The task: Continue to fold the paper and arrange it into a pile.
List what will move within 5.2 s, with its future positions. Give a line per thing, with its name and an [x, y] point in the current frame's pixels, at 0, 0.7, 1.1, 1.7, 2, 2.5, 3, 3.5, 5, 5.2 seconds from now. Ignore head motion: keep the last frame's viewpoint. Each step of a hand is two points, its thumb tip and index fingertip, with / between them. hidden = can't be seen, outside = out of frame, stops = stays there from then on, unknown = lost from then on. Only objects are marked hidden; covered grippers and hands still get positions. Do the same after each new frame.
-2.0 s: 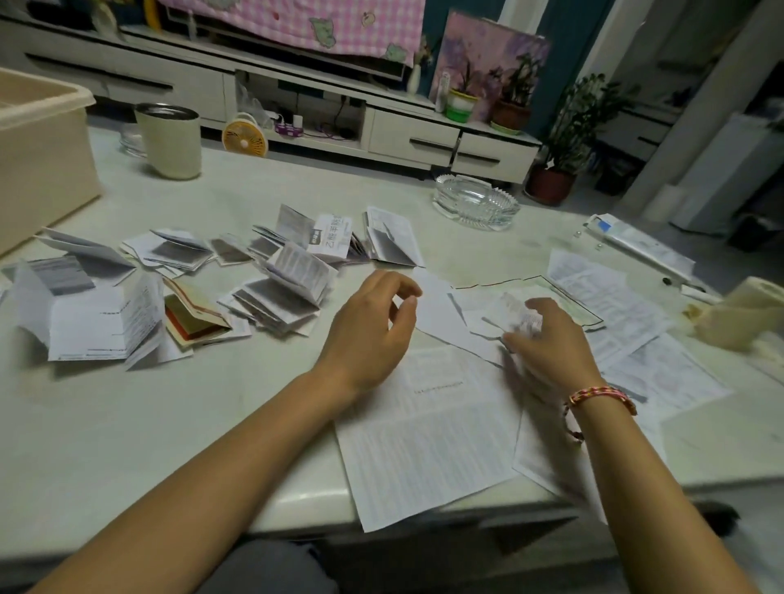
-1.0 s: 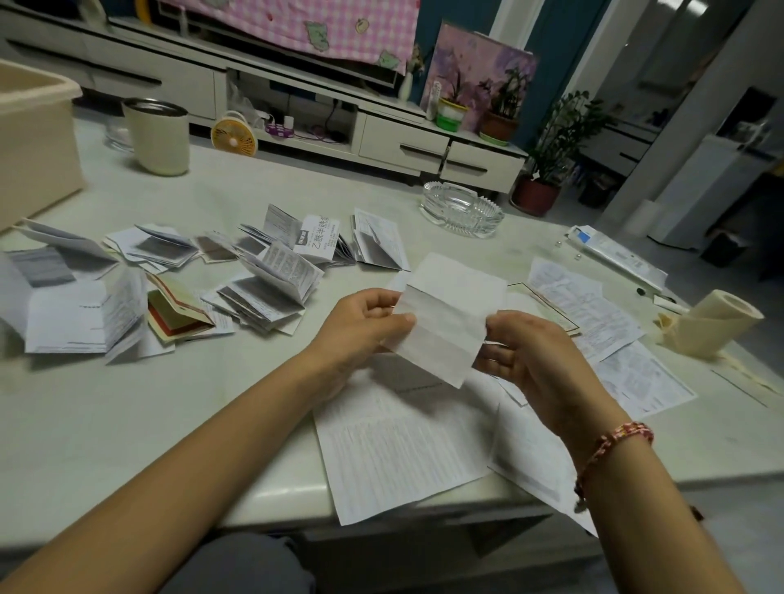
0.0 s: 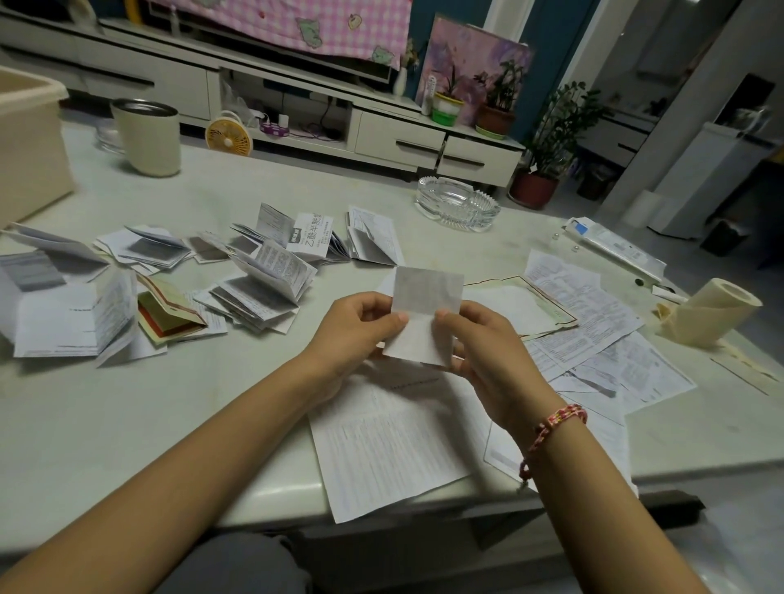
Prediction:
small white leaflet: [424, 316] [416, 337] [391, 328] [210, 366] [163, 380] stops
thin off-white leaflet: [510, 307] [510, 307] [510, 307] [510, 307] [510, 307] [510, 307] [510, 307] [541, 304] [503, 311] [484, 308]
left hand: [406, 313]/[412, 312] [408, 321]/[411, 321] [384, 305]/[386, 305] [112, 386]/[126, 359] [51, 420]/[82, 387] [441, 350]/[445, 320] [467, 359]/[472, 342] [438, 328]/[449, 316] [439, 286]/[466, 304] [430, 302]/[450, 310]
right hand: [435, 317]/[421, 306] [446, 315]/[422, 300] [402, 312]/[415, 329] [247, 357]/[247, 344] [190, 357]/[209, 344] [424, 350]/[428, 339] [527, 374]/[529, 352] [458, 320]/[471, 315] [460, 341]/[449, 326] [440, 347]/[434, 339]

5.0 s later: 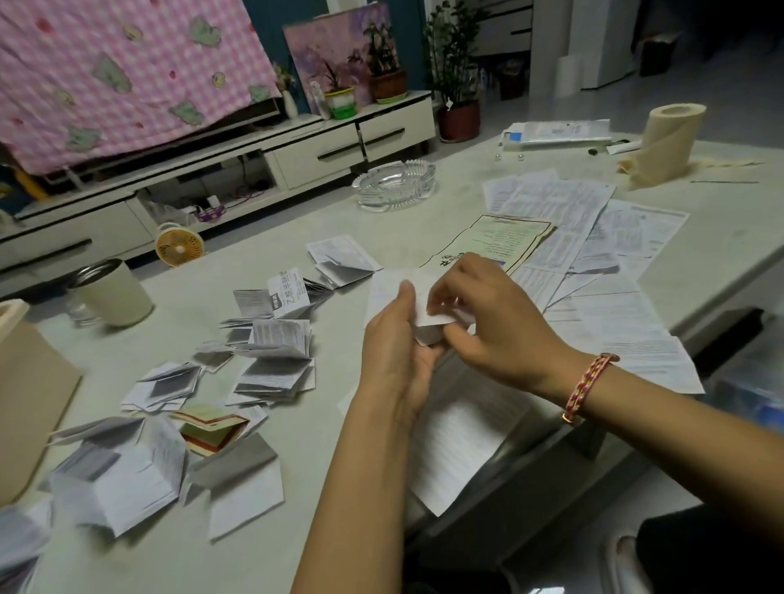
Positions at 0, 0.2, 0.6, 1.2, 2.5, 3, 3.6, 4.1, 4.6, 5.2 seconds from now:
thin off-white leaflet: [431, 301] [420, 305] [425, 292] [464, 301] [449, 314] [454, 331] [449, 324] [453, 324] [454, 315] [421, 307]
left hand: [408, 279]/[440, 278] [410, 296]/[428, 293] [401, 291]/[425, 284] [440, 351]/[461, 319] [393, 301]/[403, 298] [420, 336]/[434, 339] [437, 302]/[445, 313] [433, 305]/[443, 322] [441, 317]/[452, 317] [410, 292]/[395, 282]
right hand: [450, 314]/[435, 307] [436, 329]/[429, 325] [443, 281]/[451, 249] [465, 278]/[475, 279] [458, 315]/[443, 270] [456, 312]/[463, 311] [439, 299]/[435, 293] [449, 302]/[447, 293] [444, 282]/[446, 267] [416, 309]/[413, 309]

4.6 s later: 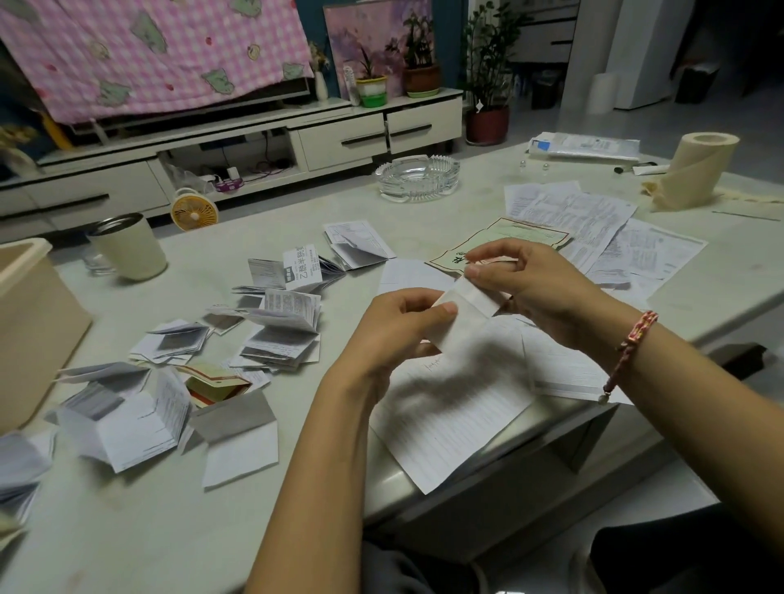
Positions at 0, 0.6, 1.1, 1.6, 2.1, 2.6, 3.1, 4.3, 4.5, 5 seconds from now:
thin off-white leaflet: [466, 306] [435, 294] [391, 298] [304, 326] [191, 483] [148, 512] [142, 503] stops
green leaflet with red border: [505, 244] [505, 244] [505, 244] [505, 244] [505, 244] [505, 244] [507, 253] [411, 257] [421, 265] [450, 305]
left hand: [453, 305]/[464, 306] [426, 277]/[412, 265] [371, 266]/[381, 284] [278, 307]/[287, 321] [191, 486]/[171, 479] [87, 501]/[103, 481] [407, 257]/[410, 259] [399, 263]/[408, 259] [399, 273]/[409, 266] [404, 266]/[432, 284]
right hand: [460, 272]/[464, 258] [429, 295]/[427, 294] [394, 286]/[392, 293] [312, 320]/[312, 343] [255, 423]/[248, 417] [291, 394]/[281, 407] [436, 287]/[433, 277] [479, 262]/[460, 266] [467, 256]/[469, 239] [477, 290]/[464, 296]

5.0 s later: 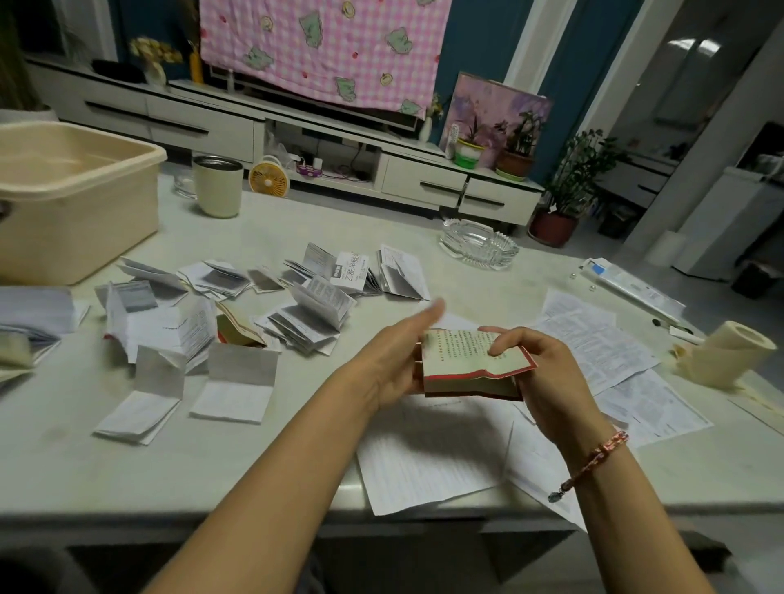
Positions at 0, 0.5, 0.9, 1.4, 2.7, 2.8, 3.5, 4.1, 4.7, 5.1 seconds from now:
green leaflet with red border: [473, 361] [456, 359] [452, 351] [463, 363] [373, 323] [371, 321] [229, 322] stops
white leaflet with bold print: [456, 322] [456, 322] [456, 322] [456, 322] [456, 322] [456, 322] [456, 322] [456, 322] [432, 309] [431, 332]
left hand: [446, 311]/[460, 337] [441, 324]/[449, 332] [448, 320]/[453, 304] [444, 324]/[451, 328] [338, 284]/[351, 290] [327, 276]/[335, 275] [138, 253]/[153, 220] [408, 301]/[415, 310] [396, 310]/[407, 324] [423, 313]/[427, 318]
right hand: [496, 362]/[488, 360] [480, 324]/[476, 305] [453, 334]/[433, 330] [472, 326]/[465, 331] [384, 336]/[386, 331] [369, 332]/[373, 323] [248, 310]/[268, 327] [456, 349]/[470, 332] [478, 326]/[472, 332] [490, 323]/[478, 321]

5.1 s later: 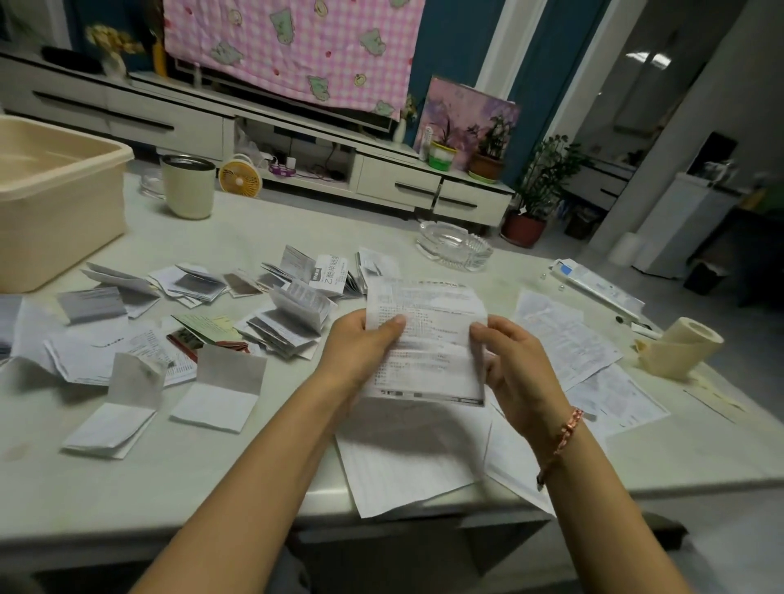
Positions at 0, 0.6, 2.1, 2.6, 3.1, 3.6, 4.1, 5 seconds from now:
white leaflet with bold print: [425, 340] [421, 358] [435, 370] [408, 354] [400, 359] [371, 336] [338, 324] [212, 314]
left hand: [405, 316]/[409, 321] [393, 304]/[391, 326] [419, 333]/[422, 343] [409, 321]/[409, 321] [390, 319]/[399, 325] [340, 298]/[344, 306] [293, 294]/[308, 292] [175, 289]/[196, 272]
right hand: [469, 325]/[458, 323] [465, 329]/[483, 299] [458, 356]/[454, 366] [409, 350]/[410, 328] [395, 353]/[387, 363] [384, 331]/[384, 344] [354, 334]/[357, 319] [301, 320]/[302, 322]

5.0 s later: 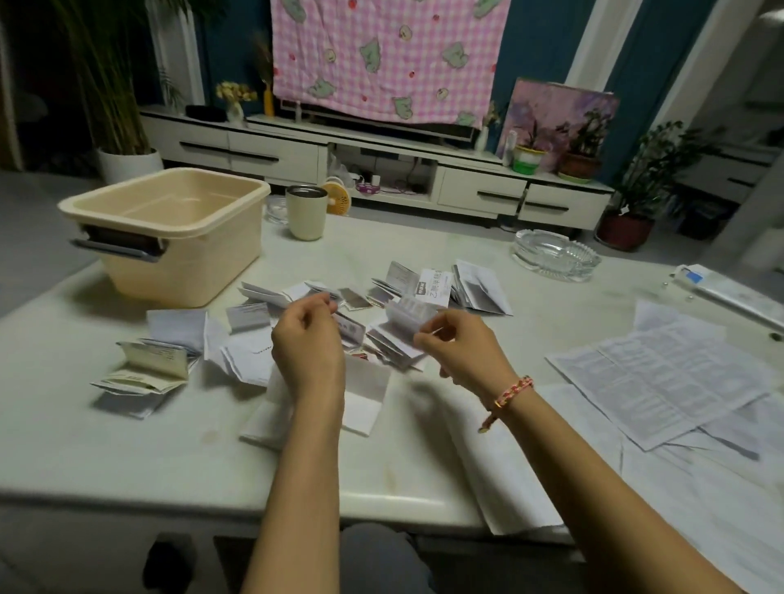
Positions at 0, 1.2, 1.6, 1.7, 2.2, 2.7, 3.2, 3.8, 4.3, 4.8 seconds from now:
large printed instruction sheet: [662, 380] [667, 362] [716, 337] [689, 363] [645, 409] [683, 430] [678, 415] [691, 412] [698, 460] [695, 401]
left hand: [319, 306]/[338, 291] [572, 354]/[574, 362] [544, 320]/[537, 360] [535, 314]/[557, 355] [526, 365]/[540, 355] [572, 358]/[598, 346] [558, 341]/[567, 350] [539, 331]/[552, 356] [566, 390]/[575, 387] [593, 355]/[584, 365]
right hand: [421, 334]/[424, 336] [665, 378]/[662, 392] [706, 335]/[681, 327] [701, 344]/[684, 335] [683, 394]/[682, 372] [660, 366]/[632, 340] [661, 362]/[658, 366] [672, 379]/[689, 388] [651, 377]/[629, 378] [639, 375]/[642, 380]

